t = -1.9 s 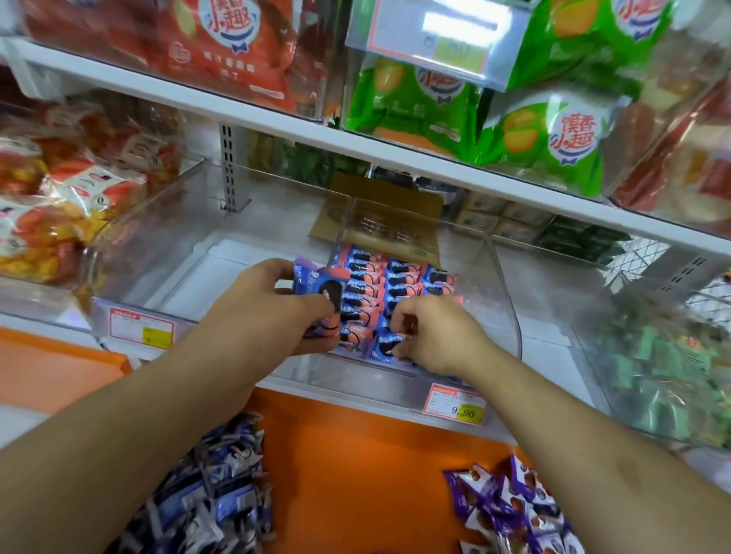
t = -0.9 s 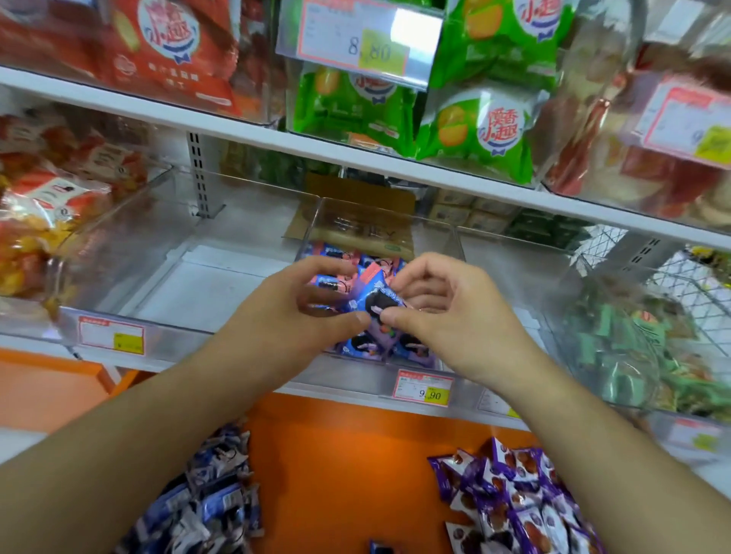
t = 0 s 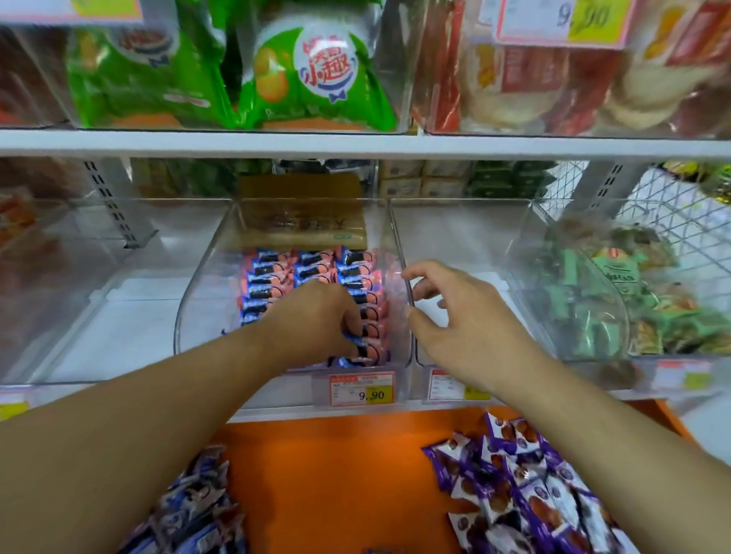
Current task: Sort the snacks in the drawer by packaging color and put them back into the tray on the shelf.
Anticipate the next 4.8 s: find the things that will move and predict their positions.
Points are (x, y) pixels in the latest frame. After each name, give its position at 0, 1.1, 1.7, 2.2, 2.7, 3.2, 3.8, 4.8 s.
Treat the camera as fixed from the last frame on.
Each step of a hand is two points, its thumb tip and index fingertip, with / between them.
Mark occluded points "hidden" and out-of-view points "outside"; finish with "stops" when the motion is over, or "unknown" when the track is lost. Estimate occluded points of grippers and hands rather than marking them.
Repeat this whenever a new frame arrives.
blue and pink cookie packet: hidden outside outside (308, 552) (183, 461) (187, 457) (96, 373) (126, 349)
blue and pink cookie packet: hidden outside outside (369, 548) (291, 488) (366, 382) (316, 333) (358, 352)
blue and pink cookie packet: hidden outside outside outside (324, 507) (257, 402) (194, 358) (233, 345)
left hand: (358, 346)/(362, 325) outside/(333, 539) outside outside/(324, 519) (267, 446)/(290, 409) (228, 389)/(254, 368) (148, 333)/(165, 327) (163, 330)/(184, 323)
right hand: (409, 308)/(399, 276) (382, 541)/(365, 526) outside/(379, 545) outside/(364, 542) (285, 548)/(289, 440) (355, 384)/(354, 328) (322, 333)/(314, 306) (237, 327)/(230, 310)

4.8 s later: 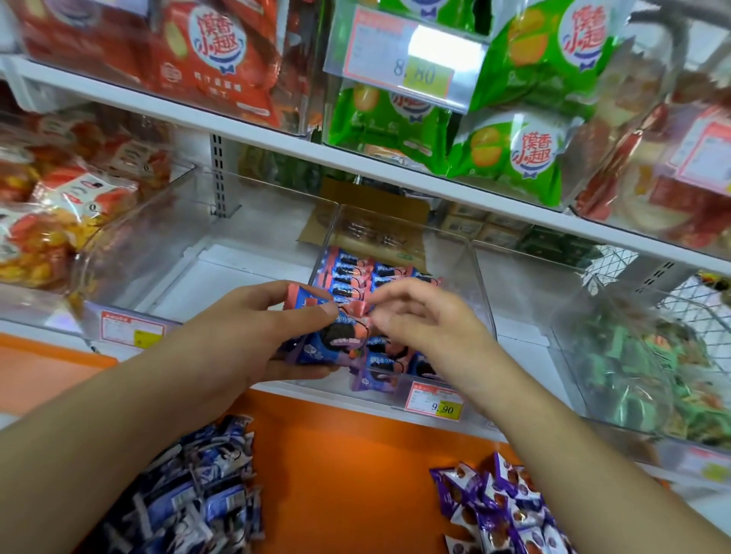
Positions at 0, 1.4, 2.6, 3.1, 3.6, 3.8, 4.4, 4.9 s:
blue and pink cookie packet: (306, 320) (316, 309) (338, 348) (338, 348) (338, 348) (338, 348) hidden hidden
blue and pink cookie packet: (339, 334) (326, 359) (326, 359) (326, 359) (326, 359) (326, 359) hidden hidden
blue and pink cookie packet: outside outside outside outside (364, 548) (394, 486) (418, 396) (397, 360)
left hand: (338, 313)/(336, 309) (312, 319)/(314, 305) (367, 448)/(387, 425) (336, 544)/(344, 535) (343, 512)/(372, 492) (383, 462)/(405, 449) (417, 399)/(429, 371) (395, 355)/(401, 349)
right hand: (375, 324)/(370, 308) (338, 317)/(332, 297) (395, 497)/(388, 487) outside (371, 548)/(368, 539) (406, 476)/(384, 472) (433, 420)/(441, 389) (493, 369)/(486, 322)

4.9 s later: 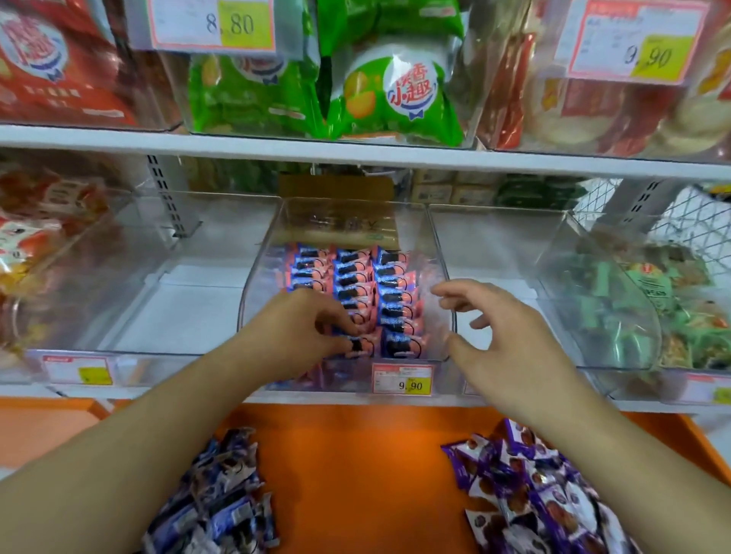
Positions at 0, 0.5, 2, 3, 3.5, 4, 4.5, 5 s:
purple and white snack packet: hidden hidden (536, 474) (630, 447) (527, 398) (510, 366) (503, 269) (444, 263)
purple and white snack packet: hidden hidden (506, 498) (458, 445) (434, 380) (444, 318) (409, 287) (406, 298)
purple and white snack packet: hidden hidden hidden (464, 509) (446, 439) (435, 373) (403, 319) (396, 326)
left hand: (352, 341)/(357, 333) (338, 346)/(349, 362) (522, 512)/(504, 483) (475, 451)/(471, 472) (462, 394)/(481, 388) (454, 333)/(453, 332) (418, 280)/(398, 270) (406, 290)/(400, 287)
right hand: (450, 335)/(431, 287) (454, 343)/(432, 299) (567, 535)/(552, 493) (575, 431)/(616, 416) (527, 423)/(530, 331) (494, 368)/(499, 316) (495, 275)/(517, 261) (449, 260)/(448, 254)

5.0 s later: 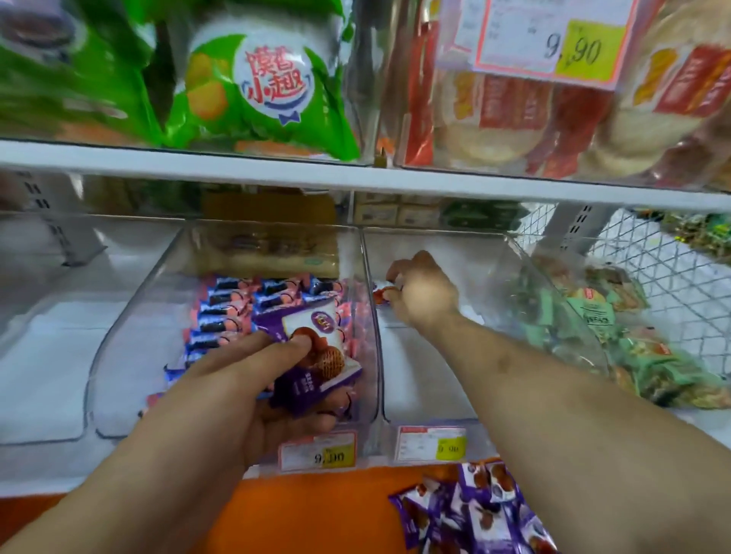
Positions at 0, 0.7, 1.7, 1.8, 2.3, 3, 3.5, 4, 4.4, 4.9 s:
purple and white snack packet: (313, 352) (346, 333) (420, 291) (418, 292) (424, 293) stops
purple and white snack packet: (299, 391) (340, 371) (343, 336) (335, 335) (353, 314) (468, 383) (462, 295) (458, 290) (471, 294) (467, 294)
left hand: (311, 343)/(310, 335) (348, 335)/(358, 343) (382, 357)/(379, 310) (373, 350)/(373, 299) (376, 331)/(372, 235) (519, 389)/(529, 351) (478, 298)/(478, 288) (465, 282)/(467, 276) (499, 299)/(502, 280) outside
right hand: (390, 288)/(388, 282) (417, 286)/(406, 271) (433, 299)/(426, 286) (431, 305)/(425, 288) (454, 314)/(449, 292) (520, 370)/(520, 362) (584, 353)/(569, 317) (581, 356)/(572, 317) (584, 368)/(579, 315) outside/(600, 538)

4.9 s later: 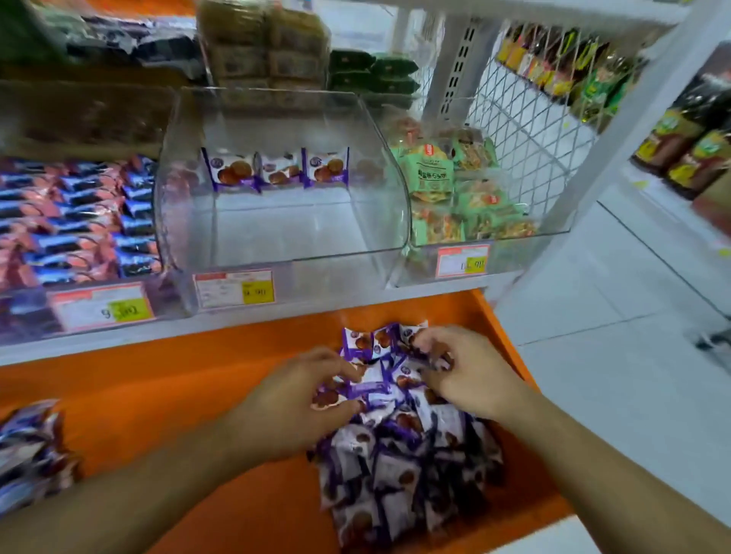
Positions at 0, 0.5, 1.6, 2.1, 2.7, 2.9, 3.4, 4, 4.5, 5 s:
purple and white snack packet: hidden (420, 406) (122, 331) (87, 221) (166, 203) (169, 236) (220, 177) (231, 176) (199, 171) (199, 171)
purple and white snack packet: hidden (369, 380) (36, 264) (22, 270) (12, 242) (8, 234) (31, 206) (26, 203) (21, 200) (36, 229)
purple and white snack packet: hidden hidden hidden hidden (83, 244) (70, 237) (36, 169) (45, 181) (36, 163) outside
left hand: (364, 402)/(367, 379) (362, 403)/(369, 370) (69, 257)/(78, 241) (41, 230)/(99, 256) (46, 243)/(68, 239) (50, 243)/(32, 227) (45, 212)/(19, 176) (20, 192)/(31, 182) (32, 206)/(14, 182) (83, 283)/(28, 145)
right hand: (423, 371)/(415, 355) (422, 424)/(414, 392) (120, 267)/(119, 251) (101, 275)/(83, 149) (173, 243)/(184, 160) (193, 243)/(204, 217) (242, 196)/(260, 172) (249, 184)/(234, 166) (257, 185)/(238, 152) (49, 236)/(67, 180)

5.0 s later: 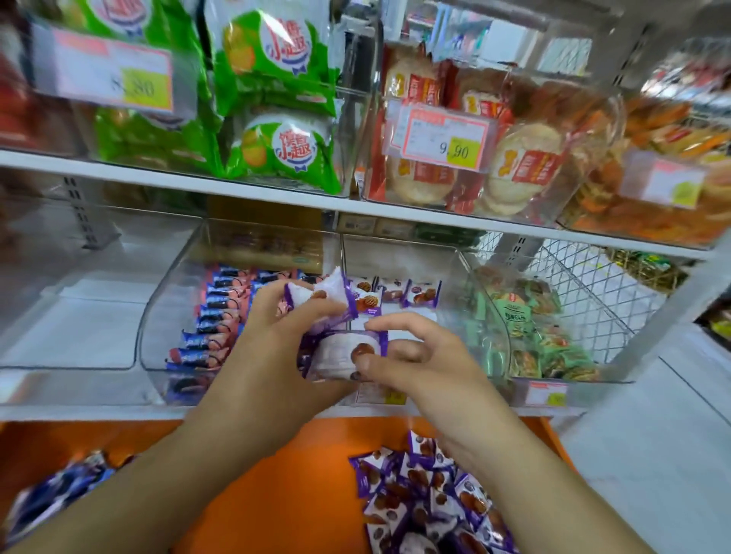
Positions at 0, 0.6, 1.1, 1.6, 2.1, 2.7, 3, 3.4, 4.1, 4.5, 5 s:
purple and white snack packet: (346, 355) (387, 349) (371, 335) (411, 303) (387, 301) (391, 301) (391, 301) (391, 301) hidden hidden hidden
purple and white snack packet: (320, 300) (353, 312) (318, 331) (319, 318) (306, 328) (310, 326) (355, 339) (385, 351) (438, 313) (432, 304) (431, 307)
left hand: (360, 389)/(349, 309) (372, 354)/(367, 309) (350, 329)/(349, 343) (311, 333)/(329, 329) (294, 348)/(308, 329) (312, 361)/(317, 318) (329, 321)/(337, 356) (370, 360)/(370, 330) (436, 317)/(436, 300) (432, 304)/(429, 291) (426, 311)/(431, 289)
right hand: (357, 362)/(365, 330) (392, 349)/(385, 344) (387, 343)/(384, 321) (410, 315)/(412, 298) (393, 304)/(388, 287) (393, 332)/(389, 298) (350, 344)/(344, 324) (404, 328)/(394, 325) (494, 344)/(493, 292) (499, 355)/(491, 304) (498, 353)/(493, 303)

